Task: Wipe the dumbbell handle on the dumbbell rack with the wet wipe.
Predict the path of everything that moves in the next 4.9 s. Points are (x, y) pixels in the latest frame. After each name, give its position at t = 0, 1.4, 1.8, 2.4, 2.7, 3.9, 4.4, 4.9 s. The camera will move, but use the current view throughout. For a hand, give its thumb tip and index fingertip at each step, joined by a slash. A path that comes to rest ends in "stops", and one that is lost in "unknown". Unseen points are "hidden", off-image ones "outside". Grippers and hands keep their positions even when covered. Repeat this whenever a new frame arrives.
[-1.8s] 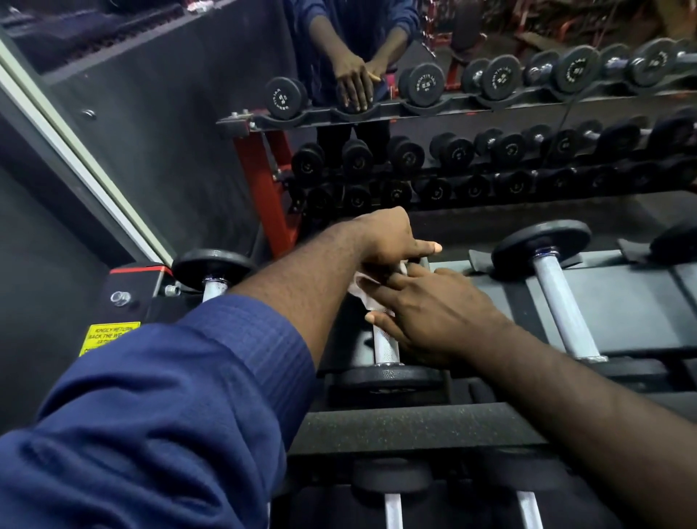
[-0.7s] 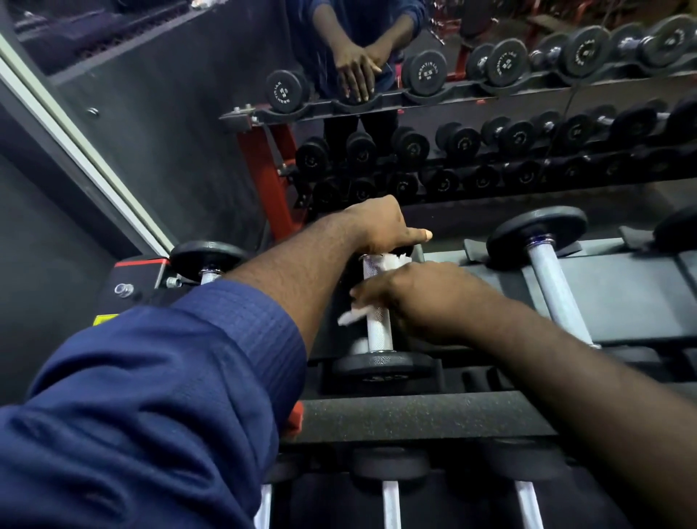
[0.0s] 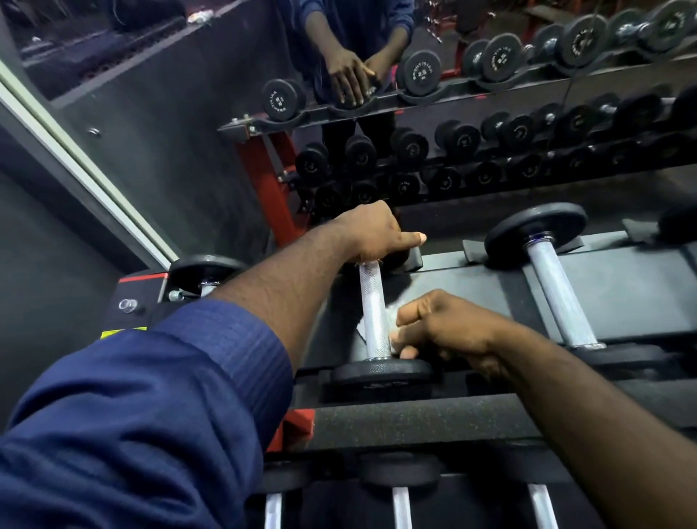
white wet wipe: (389, 330) (387, 344) (372, 350) (323, 361) (346, 351) (400, 340) (396, 344) (416, 318)
left hand: (421, 236)/(377, 241) (415, 239)/(400, 242) (415, 238)/(402, 239) (416, 240)/(401, 242) (419, 238)/(402, 241) (417, 242)/(402, 245) (421, 244)/(406, 246) (419, 244)/(398, 235)
right hand: (395, 341)/(398, 343) (403, 353)/(428, 354) (385, 347)/(399, 365) (348, 361)/(360, 361) (361, 344)/(388, 358) (411, 349)/(390, 337) (399, 349)/(380, 337) (432, 313)/(428, 307)

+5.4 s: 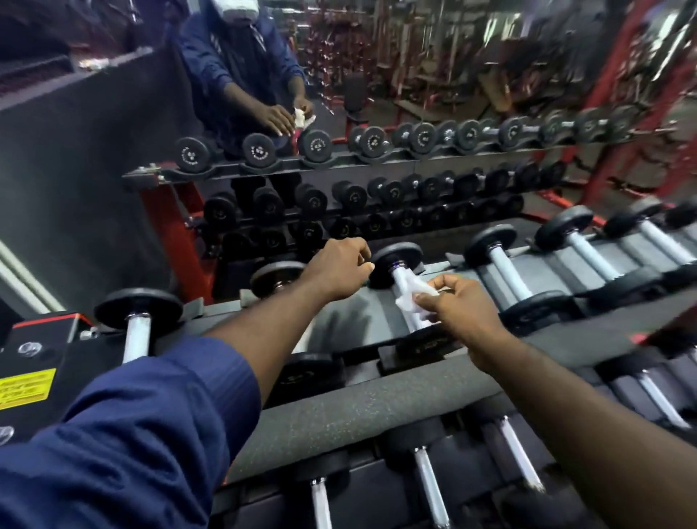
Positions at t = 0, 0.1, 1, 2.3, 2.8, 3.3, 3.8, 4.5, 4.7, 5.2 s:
white wet wipe: (413, 291) (439, 277) (406, 266) (418, 284) (419, 283) (399, 271) (395, 281) (402, 278) (404, 277) (411, 279)
left hand: (370, 264)/(368, 261) (376, 260)/(375, 254) (380, 251)/(373, 268) stops
right hand: (413, 296)/(424, 300) (432, 278)/(442, 284) (411, 267)/(408, 257) (405, 278)/(404, 279) (409, 277)/(402, 274) (410, 274)/(389, 269) (398, 268)/(394, 275) (420, 290)/(393, 266) (424, 287)/(401, 262) (416, 288)/(406, 273)

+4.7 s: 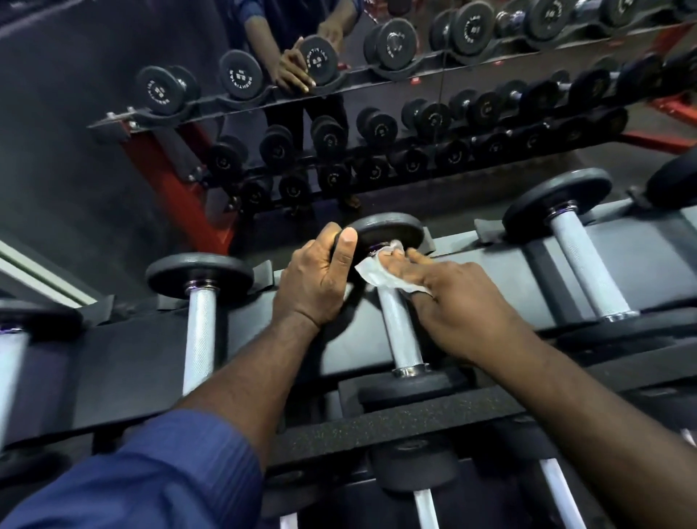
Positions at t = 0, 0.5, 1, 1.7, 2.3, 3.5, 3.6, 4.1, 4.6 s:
white wet wipe: (386, 273) (391, 282) (392, 280) (444, 346) (435, 340) (387, 335) (380, 312) (381, 317) (377, 306)
right hand: (418, 291)/(381, 248) (400, 297)/(383, 271) (408, 292)/(386, 269) (452, 344)/(427, 355) (430, 353)/(418, 335) (391, 310)/(356, 316) (394, 297)/(356, 302) (394, 303)/(355, 300) (388, 290)/(356, 291)

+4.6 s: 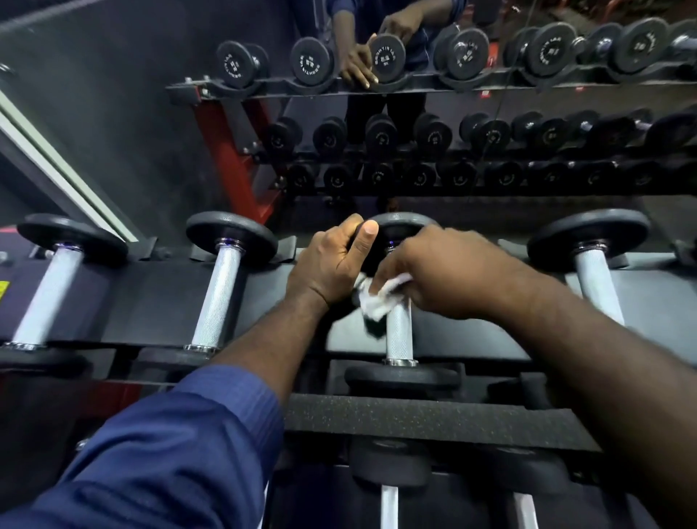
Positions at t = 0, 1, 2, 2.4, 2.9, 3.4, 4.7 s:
white wet wipe: (380, 297) (382, 290) (429, 283) (436, 272) (436, 278) (430, 294) (398, 289)
right hand: (394, 285)/(364, 278) (400, 299)/(382, 289) (421, 285)/(424, 271) (443, 286)/(434, 260) (417, 276)/(428, 270) (415, 291)/(405, 280) (397, 292)/(360, 278)

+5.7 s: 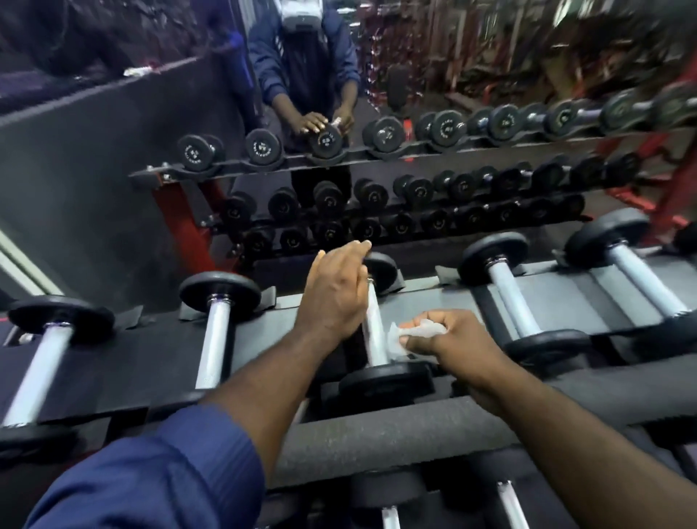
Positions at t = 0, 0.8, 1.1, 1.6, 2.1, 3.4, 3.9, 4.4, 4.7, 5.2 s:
white wet wipe: (412, 338) (556, 251) (518, 264) (528, 268) (522, 291) (506, 278) (515, 285) (502, 277) (510, 306) (520, 272)
left hand: (362, 266)/(367, 246) (479, 245)/(476, 259) (482, 246)/(468, 267) stops
right hand: (403, 344)/(404, 337) (550, 256)/(546, 243) (520, 269)/(515, 255) (523, 270)/(519, 255) (509, 285)/(499, 274) (513, 292)/(493, 274) (522, 297)/(497, 286) (537, 291)/(499, 289) (549, 314)/(517, 327) (526, 281)/(517, 262)

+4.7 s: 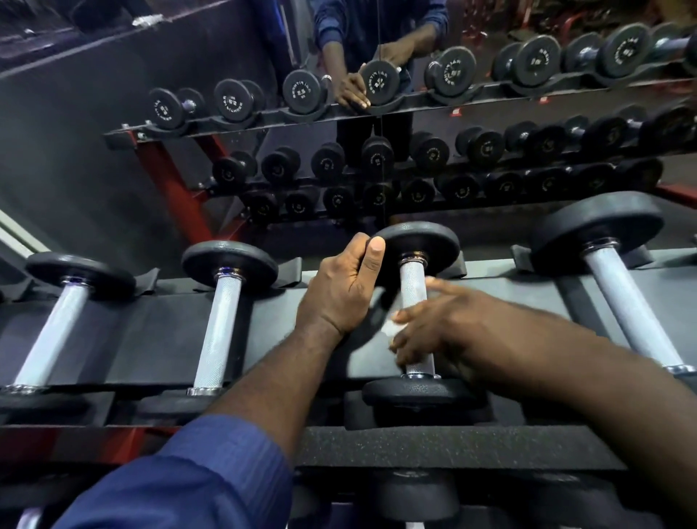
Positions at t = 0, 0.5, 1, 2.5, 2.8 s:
white wet wipe: (392, 328) (421, 281) (444, 305) (457, 354) (471, 360)
right hand: (444, 346)/(393, 358) (432, 294)/(415, 267) (433, 286)/(448, 319) (454, 361)/(446, 365) (467, 363)/(453, 373)

